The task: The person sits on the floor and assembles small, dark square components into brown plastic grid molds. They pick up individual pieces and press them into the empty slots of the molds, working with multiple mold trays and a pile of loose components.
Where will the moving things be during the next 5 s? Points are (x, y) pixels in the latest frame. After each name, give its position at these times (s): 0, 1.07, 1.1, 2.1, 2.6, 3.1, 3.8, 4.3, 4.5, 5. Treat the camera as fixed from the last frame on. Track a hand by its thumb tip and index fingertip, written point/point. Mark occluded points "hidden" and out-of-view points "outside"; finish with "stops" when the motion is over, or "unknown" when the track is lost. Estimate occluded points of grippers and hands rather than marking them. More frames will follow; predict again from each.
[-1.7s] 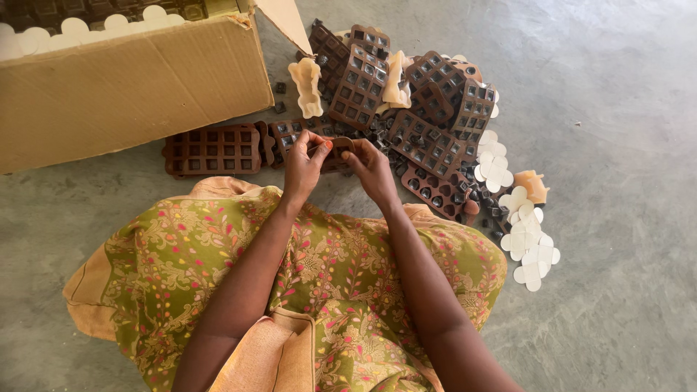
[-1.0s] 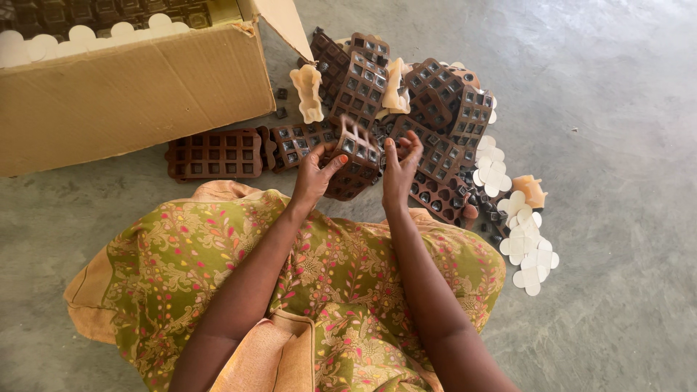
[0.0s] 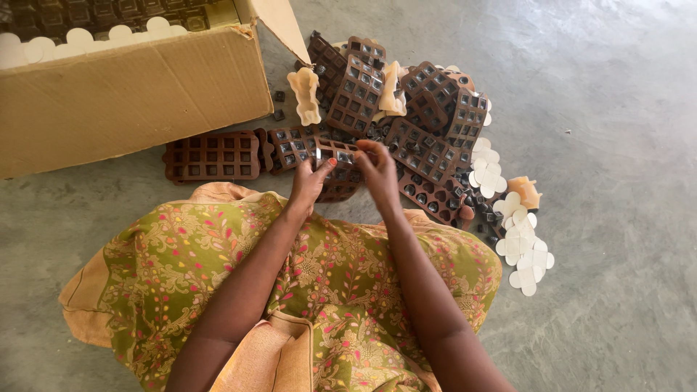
brown silicone grid mold: (339, 167) (323, 155) (323, 155) (331, 156) (350, 145) (337, 168) (341, 149) (327, 146) (327, 143) (321, 148)
left hand: (335, 160)/(332, 161) (327, 158)/(326, 153) (326, 158)/(325, 153) (325, 150)/(322, 140) (340, 160)/(335, 158) (335, 158)/(332, 154) (329, 153)/(322, 151) (327, 155)/(330, 153) (326, 154)/(329, 153) (320, 150)/(326, 150)
right hand: (356, 153)/(360, 142) (345, 161)/(349, 146) (341, 163)/(348, 146) (350, 152)/(347, 146) (372, 142)/(385, 133) (351, 154)/(349, 144) (365, 146)/(372, 133) (328, 168)/(340, 143) (335, 160)/(340, 142) (340, 157)/(345, 139)

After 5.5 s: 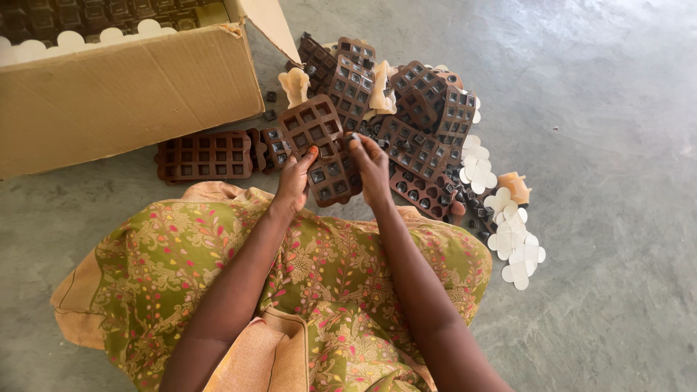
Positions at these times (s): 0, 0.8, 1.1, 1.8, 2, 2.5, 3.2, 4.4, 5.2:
brown silicone grid mold: (320, 150) (347, 147) (336, 146) (323, 158) (321, 152) (324, 154) (319, 149) (308, 138) (311, 140)
left hand: (313, 149)/(317, 144) (325, 156)/(323, 150) (320, 156)/(316, 155) (314, 152)/(311, 150) (302, 149)/(302, 149) (319, 155)/(314, 150) (318, 156)/(317, 148) stops
right hand: (351, 144)/(349, 135) (368, 137)/(364, 136) (359, 142)/(372, 127) (343, 144)/(344, 139) (365, 139)/(379, 127) (344, 151)/(348, 133) (335, 152)/(337, 141) (327, 157)/(331, 140) (351, 144)/(348, 139)

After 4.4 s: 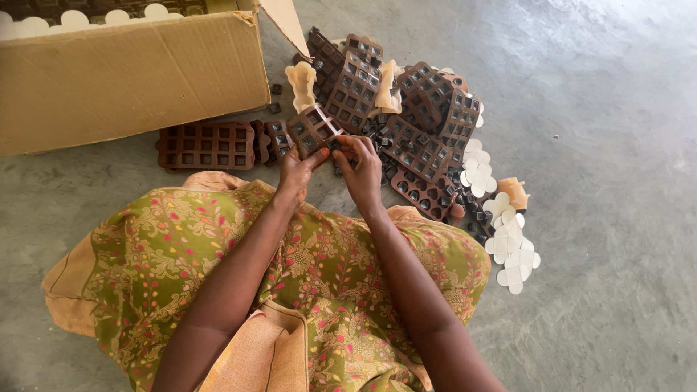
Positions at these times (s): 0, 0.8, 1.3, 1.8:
brown silicone grid mold: (315, 133) (317, 135) (313, 138) (292, 130)
left hand: (326, 151)/(323, 146) (326, 153)/(324, 149) (330, 156)/(328, 147) (311, 141)/(288, 126)
right hand: (334, 153)/(339, 137) (357, 141)/(355, 136) (335, 161)/(337, 144) (370, 158)/(374, 157)

